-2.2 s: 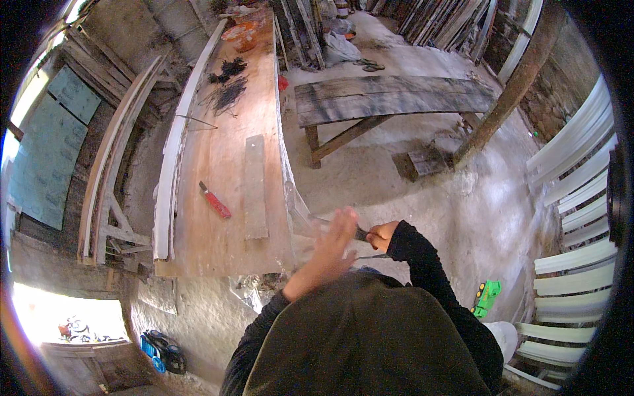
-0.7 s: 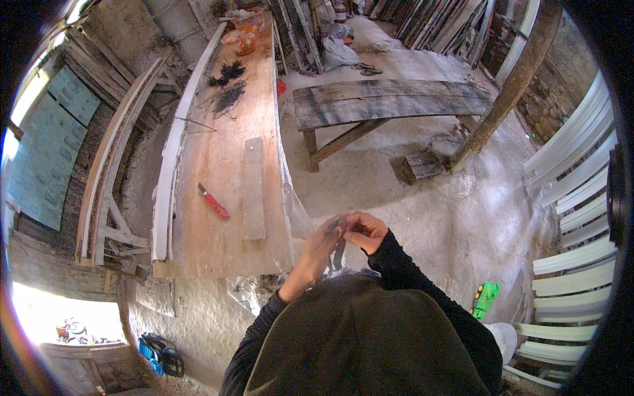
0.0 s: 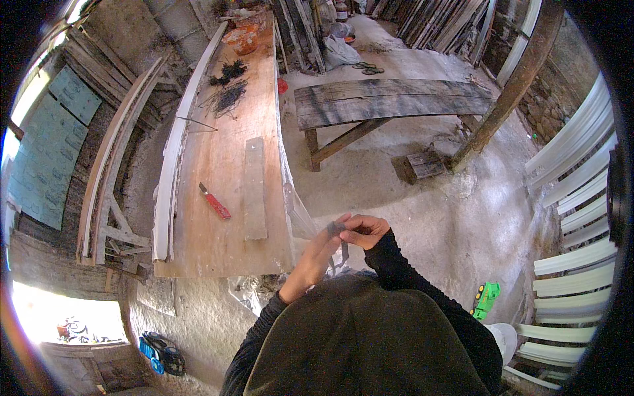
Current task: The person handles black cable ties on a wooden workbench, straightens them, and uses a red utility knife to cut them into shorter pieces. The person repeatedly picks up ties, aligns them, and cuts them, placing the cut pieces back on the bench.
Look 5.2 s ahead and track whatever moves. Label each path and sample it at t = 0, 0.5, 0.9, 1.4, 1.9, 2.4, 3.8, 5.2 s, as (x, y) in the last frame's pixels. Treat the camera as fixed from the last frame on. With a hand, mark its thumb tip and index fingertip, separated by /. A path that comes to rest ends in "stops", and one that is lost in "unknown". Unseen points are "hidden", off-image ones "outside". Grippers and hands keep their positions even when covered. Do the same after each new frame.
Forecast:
bundle of black plastic tie strips: (337, 236) (333, 235) (328, 235) (286, 232) (252, 247) (267, 242) (334, 241) (267, 234)
left hand: (339, 240)/(344, 221) (342, 236)/(345, 226) (338, 233)/(346, 227) (238, 197)/(248, 191) (184, 224)/(188, 213) (199, 224)/(202, 214) (335, 244)/(342, 224) (202, 206)/(210, 203)
right hand: (342, 235)/(342, 233) (340, 233)/(340, 223) (336, 235)/(349, 205) (317, 260)/(320, 263) (322, 263)/(327, 271) (340, 255)/(343, 257) (349, 238)/(342, 247) (329, 267)/(328, 265)

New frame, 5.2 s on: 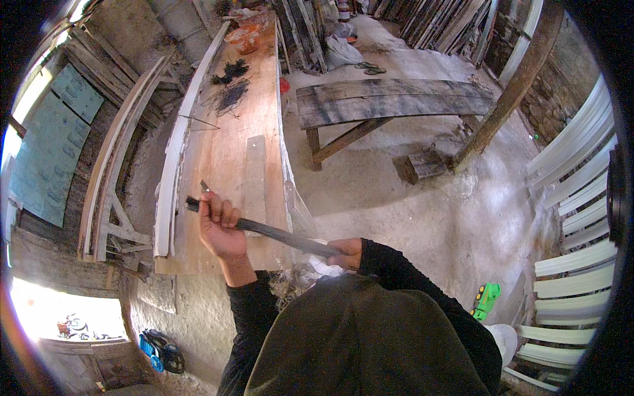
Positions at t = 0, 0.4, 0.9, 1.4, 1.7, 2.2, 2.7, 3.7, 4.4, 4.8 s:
bundle of black plastic tie strips: (266, 230) (258, 245) (335, 199) (354, 244) (349, 234) (337, 235) (342, 243) (255, 253) (254, 239) (342, 209)
left hand: (201, 202)/(209, 200) (180, 225)/(182, 218) (239, 223)/(208, 213) (351, 246)/(360, 214) (344, 239)/(348, 213) (343, 251)/(347, 226) (338, 236)/(345, 231) (186, 225)/(186, 224) (181, 205)/(184, 193) (299, 232)/(287, 193)
right hand: (327, 263)/(326, 262) (339, 260)/(346, 267) (379, 216)/(387, 232) (351, 241)/(360, 254) (359, 224)/(355, 242) (341, 241)/(341, 233) (337, 259)/(339, 209) (320, 268)/(325, 276) (325, 259)/(328, 268) (355, 229)/(358, 243)

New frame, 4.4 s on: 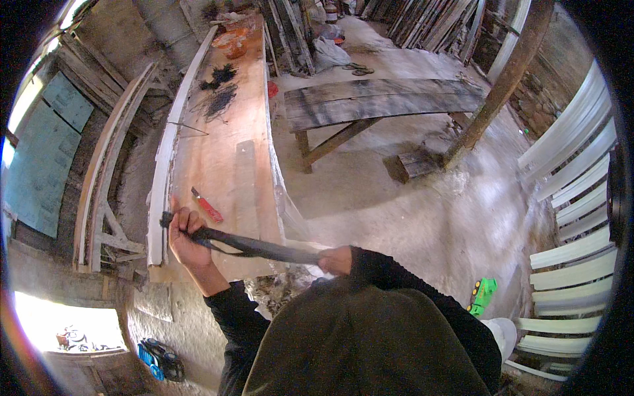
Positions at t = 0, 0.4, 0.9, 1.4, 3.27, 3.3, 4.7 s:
bundle of black plastic tie strips: (246, 246) (333, 212) (345, 251) (326, 243) (335, 265) (335, 265) (222, 239)
left hand: (172, 214)/(174, 202) (290, 237)/(277, 198) (332, 249)/(343, 224) (333, 240)/(335, 232) (345, 272)/(344, 264) (345, 272)/(344, 265) (158, 197)/(171, 218)
right hand: (318, 263)/(321, 271) (346, 231)/(351, 245) (340, 238)/(344, 256) (342, 240)/(335, 236) (339, 257)/(337, 254) (339, 258)/(337, 255) (291, 261)/(299, 272)

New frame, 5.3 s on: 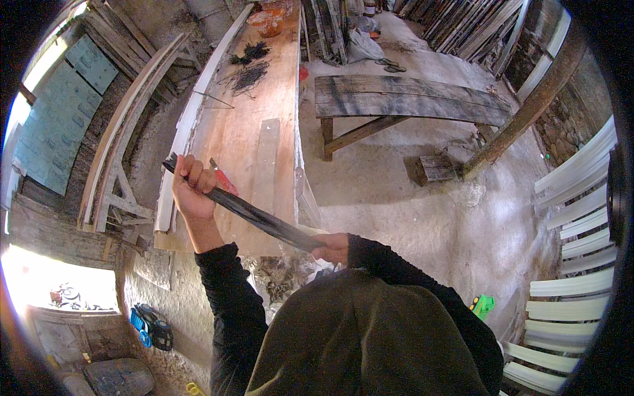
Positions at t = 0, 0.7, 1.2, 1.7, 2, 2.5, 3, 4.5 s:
bundle of black plastic tie strips: (246, 210) (346, 220) (349, 230) (317, 231) (306, 236) (213, 289) (181, 356) (177, 359)
left hand: (178, 157)/(184, 176) (348, 234)/(363, 208) (341, 231)/(353, 221) (318, 234)/(322, 217) (318, 249)/(317, 243) (187, 276)/(191, 271) (146, 355)/(144, 350) outside/(178, 390)
right hand: (314, 251)/(304, 248) (349, 231)/(349, 241) (370, 215)/(340, 231) (328, 229)/(325, 227) (312, 232)/(311, 228) (279, 258)/(281, 251) (260, 279)/(256, 271) (161, 300)/(154, 302)

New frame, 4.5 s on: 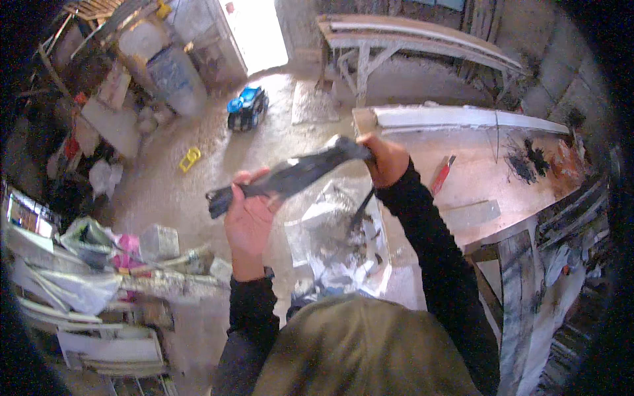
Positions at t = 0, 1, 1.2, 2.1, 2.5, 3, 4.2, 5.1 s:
bundle of black plastic tie strips: (293, 175) (284, 290) (255, 262) (248, 341) (281, 337) (288, 330) (278, 256) (319, 227)
left hand: (232, 188)/(243, 173) (263, 302)/(273, 303) (231, 290)/(243, 291) (196, 346)/(208, 353) (231, 351)/(244, 356) (222, 344)/(235, 351) (316, 251)/(315, 230) (323, 229)/(321, 221)
right hand: (361, 152)/(359, 144) (306, 257)/(306, 255) (285, 206)/(284, 205) (306, 328)/(306, 318) (335, 313)/(334, 305) (340, 313)/(338, 303) (315, 256)/(314, 250) (336, 236)/(330, 235)

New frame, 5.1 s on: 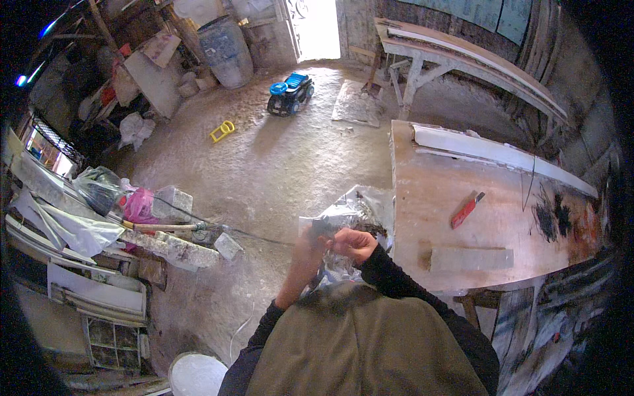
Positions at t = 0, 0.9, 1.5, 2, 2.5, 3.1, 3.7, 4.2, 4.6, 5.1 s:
bundle of black plastic tie strips: (323, 234) (349, 226) (352, 223) (329, 217) (263, 237) (302, 228) (341, 228) (340, 224) (343, 231) (279, 206)
left hand: (326, 237)/(326, 228) (349, 231)/(350, 220) (361, 233)/(356, 219) (314, 201)/(335, 201) (194, 218)/(213, 217) (266, 245)/(240, 233) (330, 237)/(333, 224) (342, 235)/(342, 230) (350, 240)/(345, 238) (284, 199)/(296, 209)
right hand: (337, 247)/(332, 244) (361, 228)/(355, 231) (356, 224)/(360, 220) (329, 256)/(320, 235) (315, 261)/(316, 258) (331, 245)/(333, 241) (356, 216)/(357, 237) (355, 225)/(348, 221) (351, 228)/(351, 215) (303, 260)/(302, 257)

